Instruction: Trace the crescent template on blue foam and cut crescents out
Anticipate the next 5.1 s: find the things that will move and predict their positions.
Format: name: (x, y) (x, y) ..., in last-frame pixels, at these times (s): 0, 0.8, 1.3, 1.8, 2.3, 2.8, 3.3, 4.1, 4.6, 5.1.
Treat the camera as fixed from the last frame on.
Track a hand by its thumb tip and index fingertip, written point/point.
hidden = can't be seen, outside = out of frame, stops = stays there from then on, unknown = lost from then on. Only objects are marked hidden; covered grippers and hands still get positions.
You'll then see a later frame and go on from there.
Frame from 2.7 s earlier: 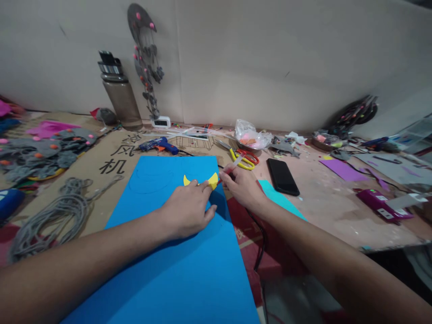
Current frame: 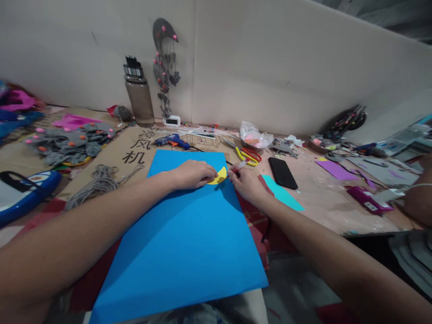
yellow crescent template: (219, 177) (217, 178) (211, 181) (216, 179) (217, 179) (217, 179) (201, 173) (208, 178) (204, 178) (203, 178)
clear pen with red cap: (238, 167) (232, 168) (226, 168) (236, 165) (240, 167) (235, 169) (234, 169) (234, 167) (216, 160) (211, 161)
left hand: (208, 180)/(214, 185) (208, 181)/(212, 185) (205, 179)/(213, 184) (202, 179)/(215, 182) (203, 182)/(214, 184) (208, 182)/(215, 182) (228, 193)/(223, 184) (247, 211)/(224, 185) (245, 213)/(227, 202) (244, 212)/(228, 200)
right hand: (230, 171)/(228, 176) (222, 175)/(222, 182) (215, 177)/(216, 183) (222, 169)/(221, 176) (226, 169)/(222, 172) (225, 171)/(220, 173) (226, 170)/(222, 174) (224, 170)/(221, 173) (202, 167)/(201, 172) (199, 169)/(201, 175)

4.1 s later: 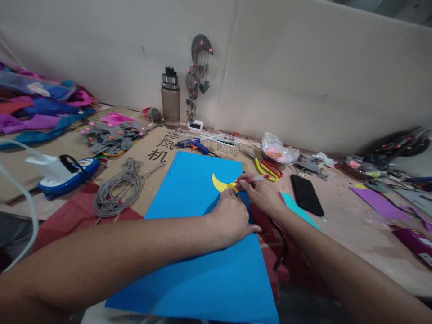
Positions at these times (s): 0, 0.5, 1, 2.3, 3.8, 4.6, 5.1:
yellow crescent template: (223, 186) (219, 185) (218, 185) (217, 184) (233, 188) (222, 189) (219, 188)
clear pen with red cap: (252, 179) (234, 169) (229, 169) (231, 173) (254, 178) (245, 183) (240, 184)
left hand: (260, 229)/(239, 196) (258, 231)/(240, 214) (257, 230)/(240, 213) (254, 229)/(240, 217) (233, 182)/(228, 186) (223, 187)/(222, 186) (222, 187)/(222, 186)
right hand: (241, 180)/(237, 183) (219, 174)/(217, 179) (216, 175)/(217, 181) (219, 181)/(220, 187) (241, 178)/(238, 182) (229, 185)/(227, 189) (225, 187)/(223, 188)

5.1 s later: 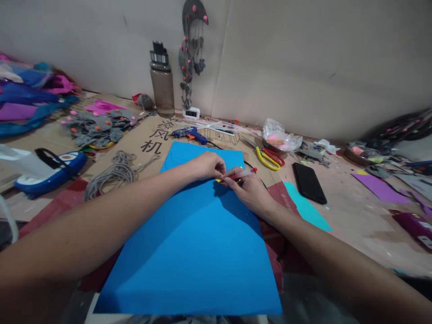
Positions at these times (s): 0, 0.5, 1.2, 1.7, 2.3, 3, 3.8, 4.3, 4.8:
yellow crescent template: (219, 180) (220, 180) (227, 178) (230, 178) (232, 180) (210, 201) (215, 206) (214, 211) (217, 193)
clear pen with red cap: (242, 175) (242, 174) (251, 175) (254, 173) (260, 172) (269, 167) (268, 166) (231, 187) (239, 179)
left hand: (222, 179)/(221, 177) (222, 179)/(222, 177) (222, 179)/(222, 178) (221, 178)/(222, 178) (226, 186)/(226, 177) (204, 210)/(212, 190) (215, 222)/(216, 196) (217, 218)/(213, 204) (228, 169)/(216, 164)
right hand: (225, 178)/(223, 180) (225, 178)/(223, 180) (233, 180)/(230, 184) (237, 179)/(236, 184) (244, 169)/(240, 169) (255, 164)/(249, 167) (257, 164)/(251, 169) (226, 195)/(224, 187) (232, 187)/(234, 190)

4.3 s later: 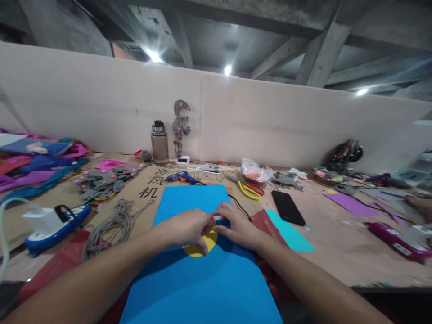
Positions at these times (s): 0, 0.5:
yellow crescent template: (205, 245) (206, 226)
clear pen with red cap: (217, 219) (223, 211)
left hand: (208, 251)/(203, 238) (211, 202)/(202, 200)
right hand: (213, 227)/(212, 220) (218, 219)/(221, 221)

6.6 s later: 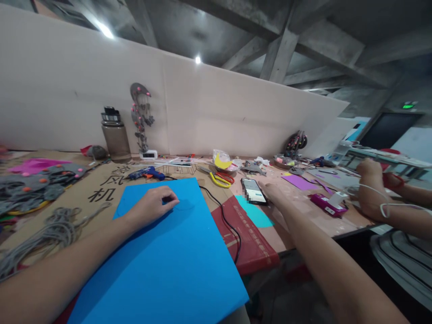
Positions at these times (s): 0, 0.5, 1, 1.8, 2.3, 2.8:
blue foam sheet: (162, 246) (167, 250) (172, 247) (171, 253) (165, 258) (182, 227)
left hand: (179, 201)/(176, 205) (157, 181)/(156, 185) (140, 187)/(132, 186) (152, 194)/(143, 188) (151, 193)/(144, 187) (139, 163)/(136, 159)
right hand: (254, 182)/(258, 189) (238, 189)/(255, 187) (240, 185)/(259, 184) (192, 205)/(199, 185) (195, 195)/(195, 190) (205, 166)/(197, 163)

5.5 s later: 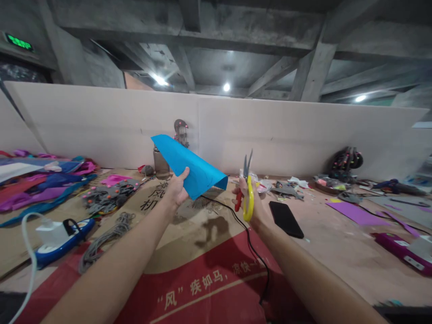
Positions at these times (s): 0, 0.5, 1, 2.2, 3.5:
blue foam sheet: (189, 167) (168, 152) (168, 150) (188, 170) (188, 168)
scissors with yellow and red handles: (246, 189) (229, 176) hidden (221, 200) (221, 200)
left hand: (189, 166)/(187, 160) (176, 161)/(172, 152) (178, 162)/(175, 153) (186, 171)/(187, 165) (188, 172)/(188, 165)
right hand: (241, 181)/(245, 183) (232, 158)/(231, 164) unknown

